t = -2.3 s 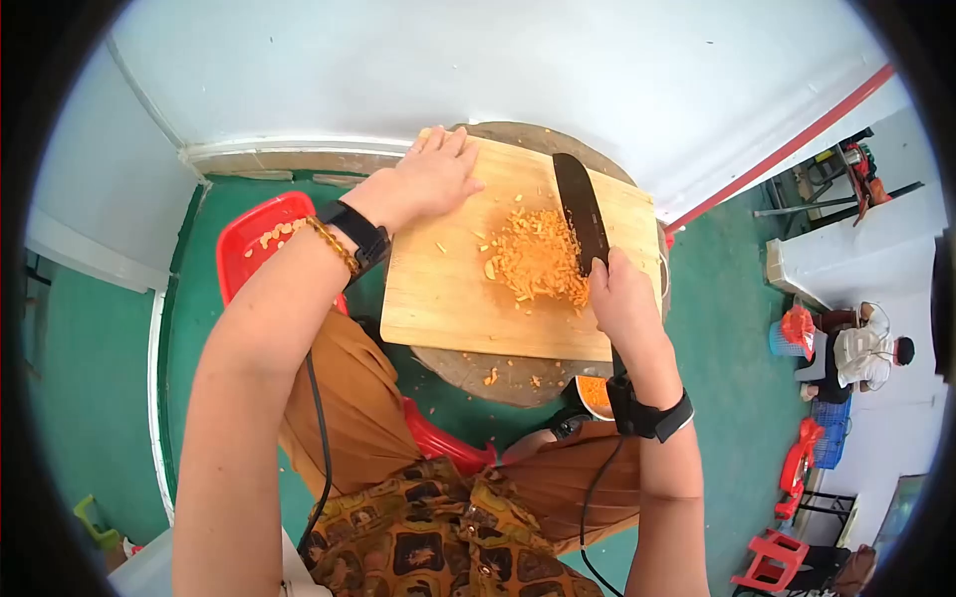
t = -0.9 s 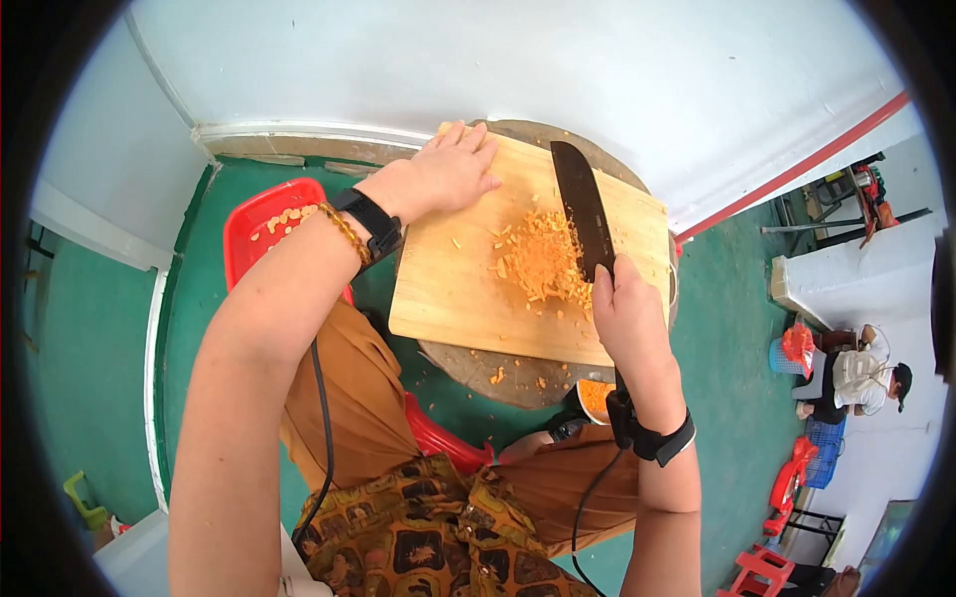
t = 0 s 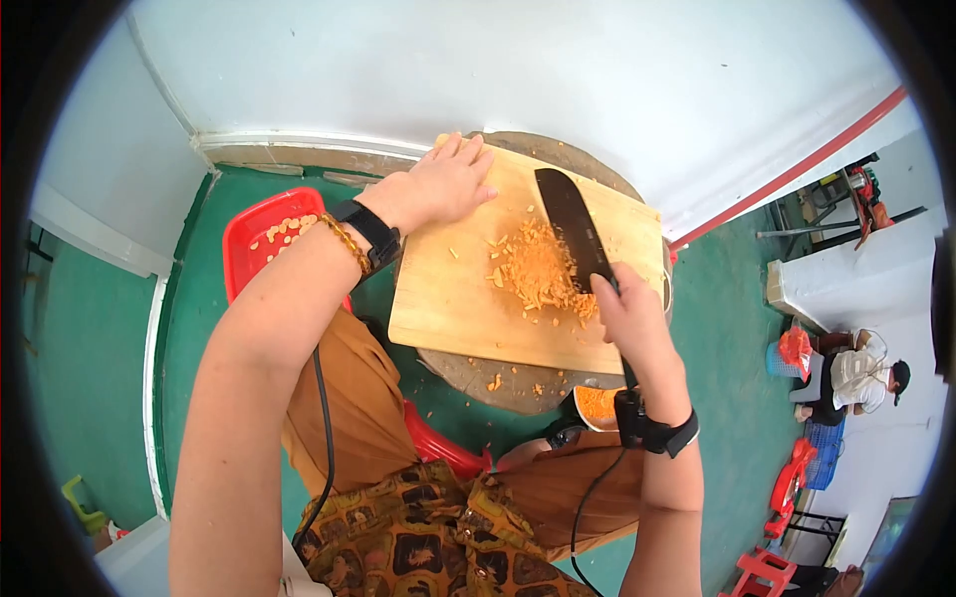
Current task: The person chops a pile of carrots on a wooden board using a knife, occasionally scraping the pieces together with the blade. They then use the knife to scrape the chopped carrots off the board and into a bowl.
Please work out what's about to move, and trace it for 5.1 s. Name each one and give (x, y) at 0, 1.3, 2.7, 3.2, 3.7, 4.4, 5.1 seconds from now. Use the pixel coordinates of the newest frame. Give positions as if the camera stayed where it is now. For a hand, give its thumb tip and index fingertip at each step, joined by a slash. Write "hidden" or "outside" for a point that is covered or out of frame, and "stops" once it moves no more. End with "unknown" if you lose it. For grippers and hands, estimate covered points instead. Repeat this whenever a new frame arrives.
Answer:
black kitchen knife: (583, 246) (576, 239) (530, 286) (621, 276) (617, 254) (586, 244) (587, 245)
pile of chopped carrots: (538, 269) (555, 275) (577, 266) stops
left hand: (490, 191)/(485, 151) (475, 182)/(485, 153) (475, 176)/(485, 153) unknown
right hand: (597, 279)/(604, 283) (620, 270)/(619, 260) (566, 324)/(580, 329) (637, 322)/(629, 308) (611, 313)/(632, 273) (588, 288)/(607, 251) (591, 289)/(601, 263)

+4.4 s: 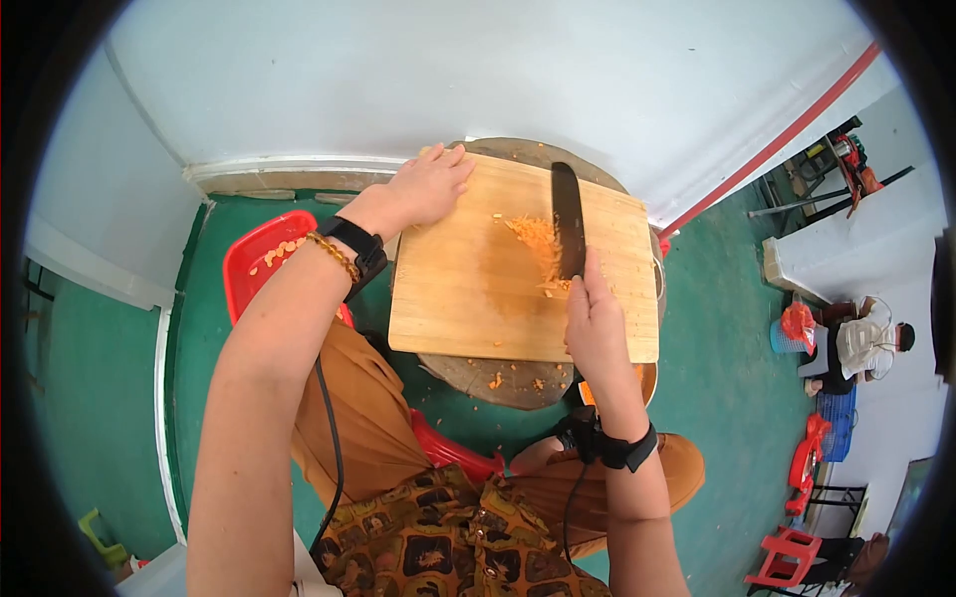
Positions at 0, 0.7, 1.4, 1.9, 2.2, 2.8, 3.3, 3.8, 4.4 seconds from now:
left hand: (459, 186)/(467, 162) (457, 185)/(465, 161) (459, 186)/(467, 162) (458, 185)/(466, 161) (459, 186)/(466, 161) (459, 186)/(467, 161) (459, 185)/(467, 161) (460, 185)/(467, 163) (522, 160)/(516, 148)

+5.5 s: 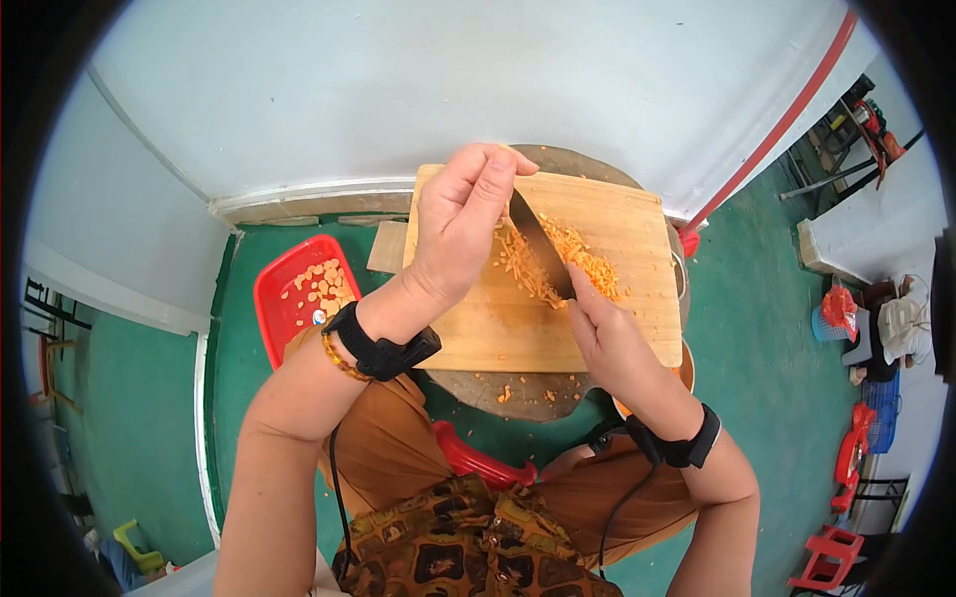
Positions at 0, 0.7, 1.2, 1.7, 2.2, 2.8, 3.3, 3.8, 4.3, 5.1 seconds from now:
black kitchen knife: (548, 258) (559, 252) (566, 252) (567, 253) (566, 250) (559, 258) (561, 254) (558, 259) stops
right hand: (574, 310)/(572, 266) (587, 303)/(589, 261) (596, 303)/(596, 262) (596, 299)/(596, 259) (591, 307)/(590, 268) (588, 309)/(585, 266) (589, 308)/(589, 267) (588, 313)/(586, 271) (589, 313)/(587, 269) (585, 319)/(580, 275)

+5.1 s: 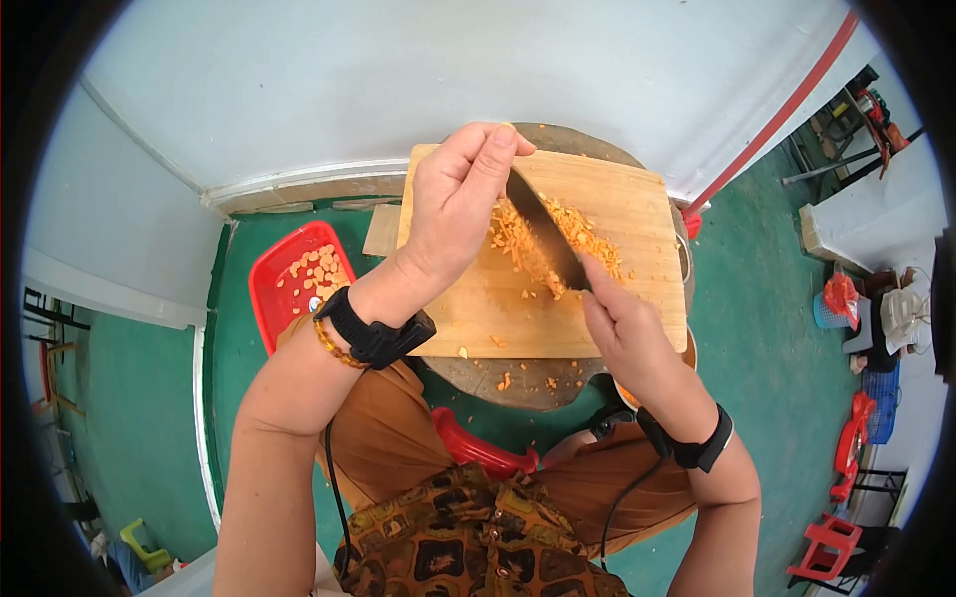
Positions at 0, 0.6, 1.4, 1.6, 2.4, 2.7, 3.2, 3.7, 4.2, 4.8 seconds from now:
black kitchen knife: (554, 245) (480, 324) (517, 272) (474, 327) (576, 259) (599, 247) (610, 238) (621, 231) (599, 217) (631, 182)
pile of chopped carrots: (548, 245) (548, 245) (556, 246) (558, 246) (552, 250) (562, 257) (562, 257) (562, 257) (562, 257) (588, 263)
left hand: (506, 131)/(528, 153) (424, 83)/(457, 101) (427, 84)/(463, 102) (427, 81)/(461, 103) (431, 87)/(465, 108) (558, 211)/(565, 157) (580, 321)/(602, 244) (554, 187)/(541, 187) (477, 126)/(575, 150) (559, 186)/(594, 225)
right hand: (588, 304)/(583, 258) (539, 377)/(520, 327) (573, 335)/(559, 293) (535, 377)/(514, 333) (618, 303)/(609, 270) (633, 286)/(619, 255) (660, 285)/(637, 256) (672, 284)/(647, 252) (651, 280)/(623, 244) (667, 242)/(652, 212)

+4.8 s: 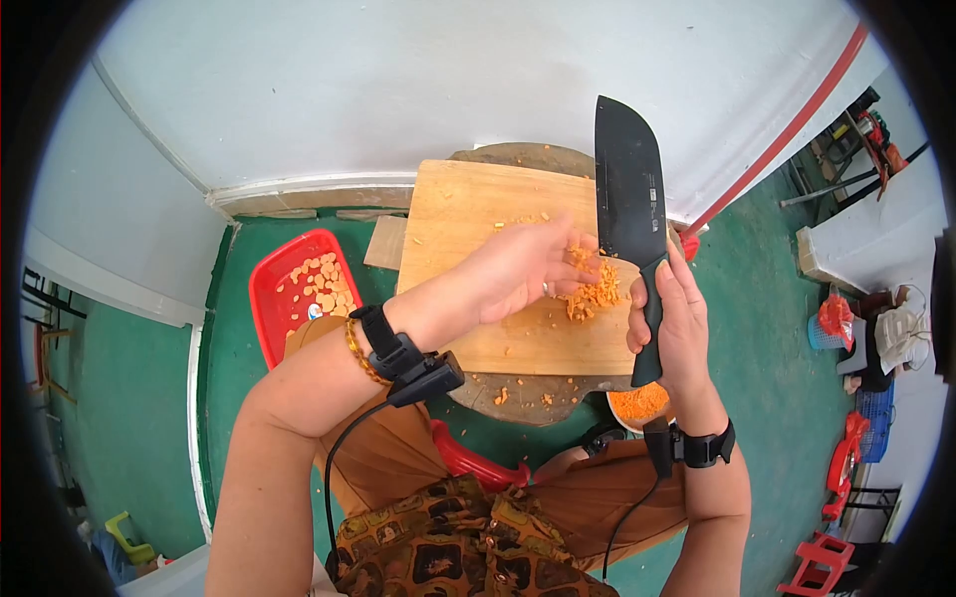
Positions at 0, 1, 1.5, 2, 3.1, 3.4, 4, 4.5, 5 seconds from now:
black kitchen knife: (632, 206) (575, 278) (582, 282) (574, 293) (582, 287) (580, 287) (568, 293) (567, 296) (571, 304)
pile of chopped carrots: (589, 284) (572, 266) stops
left hand: (563, 208)/(595, 247) (527, 247)/(526, 232) (523, 263)/(525, 257) (518, 280)/(521, 276) (522, 265)/(525, 261) (516, 264)/(523, 260) (508, 274)/(515, 269) (504, 279)/(512, 274) (508, 287)/(520, 283)
right hand: (665, 265)/(651, 235) (622, 320)/(630, 305) (629, 309)/(638, 303) (615, 315)/(633, 314) (624, 309)/(645, 318) (624, 307)/(643, 315) (608, 311)/(625, 315) (611, 316)/(629, 319) (615, 322)/(631, 324)

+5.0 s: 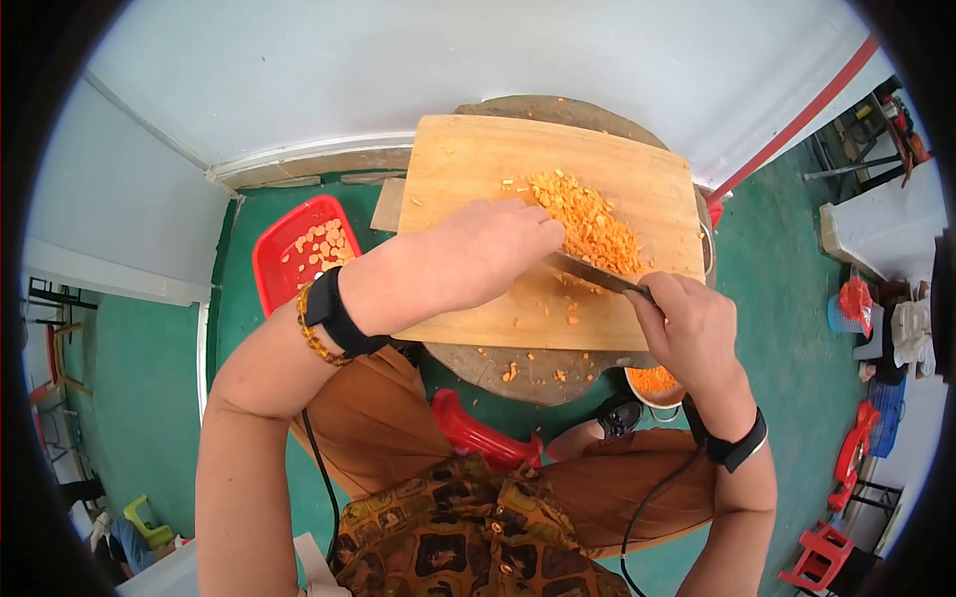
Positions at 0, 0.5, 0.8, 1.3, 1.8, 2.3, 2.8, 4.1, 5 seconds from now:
black kitchen knife: (589, 272) (585, 271) (586, 270) (590, 262) (591, 254) (593, 244) stops
left hand: (517, 252)/(531, 247) (522, 249)/(524, 242) (530, 253)/(523, 243) (529, 245)/(527, 236) (530, 235)/(529, 225) (536, 223)/(535, 213) stops
right hand: (637, 294)/(655, 297) (638, 298)/(655, 297) (640, 297)/(653, 294) (642, 287)/(662, 292) (642, 278)/(664, 284) (644, 269)/(665, 276) (645, 262)/(666, 269) unknown

